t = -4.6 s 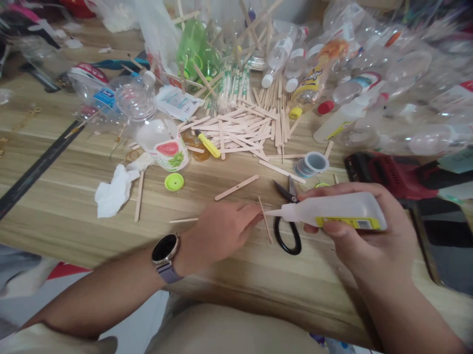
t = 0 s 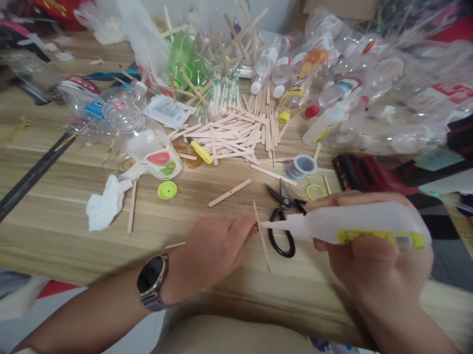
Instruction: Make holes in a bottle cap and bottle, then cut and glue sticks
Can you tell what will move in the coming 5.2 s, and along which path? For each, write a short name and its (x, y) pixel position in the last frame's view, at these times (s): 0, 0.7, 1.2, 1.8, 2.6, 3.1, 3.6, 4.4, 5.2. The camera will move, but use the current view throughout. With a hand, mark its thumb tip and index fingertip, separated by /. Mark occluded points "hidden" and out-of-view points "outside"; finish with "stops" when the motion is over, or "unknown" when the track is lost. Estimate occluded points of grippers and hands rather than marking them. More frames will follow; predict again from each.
white glue bottle with yellow label: hidden (300, 206) (296, 206) (300, 209) (298, 209) (305, 208) (308, 208) (319, 200) (337, 193)
cross of wooden stick and skewer: (260, 228) (247, 221) (249, 223) (244, 224) (245, 224) (245, 224) (245, 224) (245, 209) (259, 204)
left hand: (253, 229)/(249, 231) (263, 228)/(247, 216) (256, 216)/(251, 222) (250, 221)/(249, 237) (178, 230)/(179, 244) unknown

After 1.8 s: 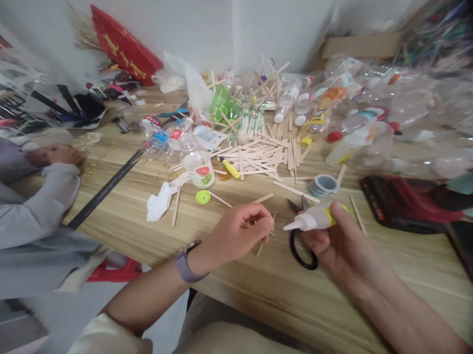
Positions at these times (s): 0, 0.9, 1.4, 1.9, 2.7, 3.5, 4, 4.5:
white glue bottle with yellow label: (318, 217) (316, 218) (322, 217) (325, 217) (336, 212) (350, 205) (351, 203) (364, 211)
cross of wooden stick and skewer: (268, 231) (268, 231) (268, 231) (268, 231) (269, 217) (281, 215) (273, 216) (284, 226)
left hand: (272, 222)/(271, 236) (218, 220)/(216, 233) unknown
right hand: (329, 204)/(314, 211) (327, 204)/(321, 212) (337, 202)/(328, 211) (342, 198)/(328, 207) (356, 192)/(334, 197) (375, 192)/(342, 195) (360, 198)/(341, 195) (366, 209)/(349, 201)

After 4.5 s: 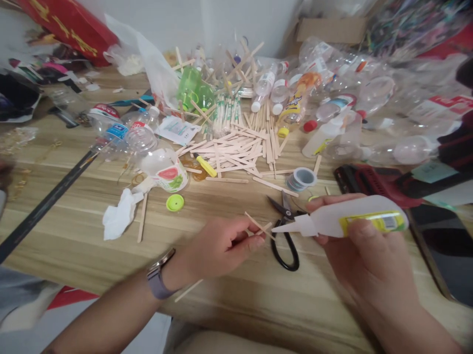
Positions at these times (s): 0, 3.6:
left hand: (264, 238)/(263, 241) (270, 245)/(267, 258)

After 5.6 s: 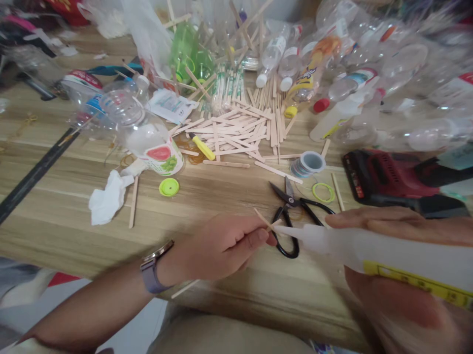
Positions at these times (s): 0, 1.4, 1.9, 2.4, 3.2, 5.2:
white glue bottle with yellow label: (395, 262) hidden (397, 266) (400, 261) (386, 237) hidden
left hand: (268, 231)/(273, 248) (263, 236)/(266, 254) (267, 237)/(267, 258) (267, 238)/(269, 258) (270, 243)/(268, 260) (271, 234)/(266, 255)

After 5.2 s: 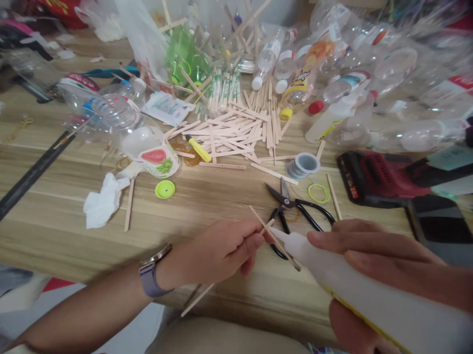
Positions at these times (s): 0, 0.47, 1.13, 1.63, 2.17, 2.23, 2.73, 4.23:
white glue bottle with yellow label: hidden (388, 285) (389, 285) (394, 260) (369, 246) (369, 246) (378, 238) (384, 218)
left hand: (266, 236)/(261, 257) (264, 233)/(264, 255) (266, 233)/(268, 257) (270, 239)/(268, 252) (268, 236)/(265, 249) (267, 235)/(265, 248) (264, 234)/(266, 251) (259, 225)/(255, 247)

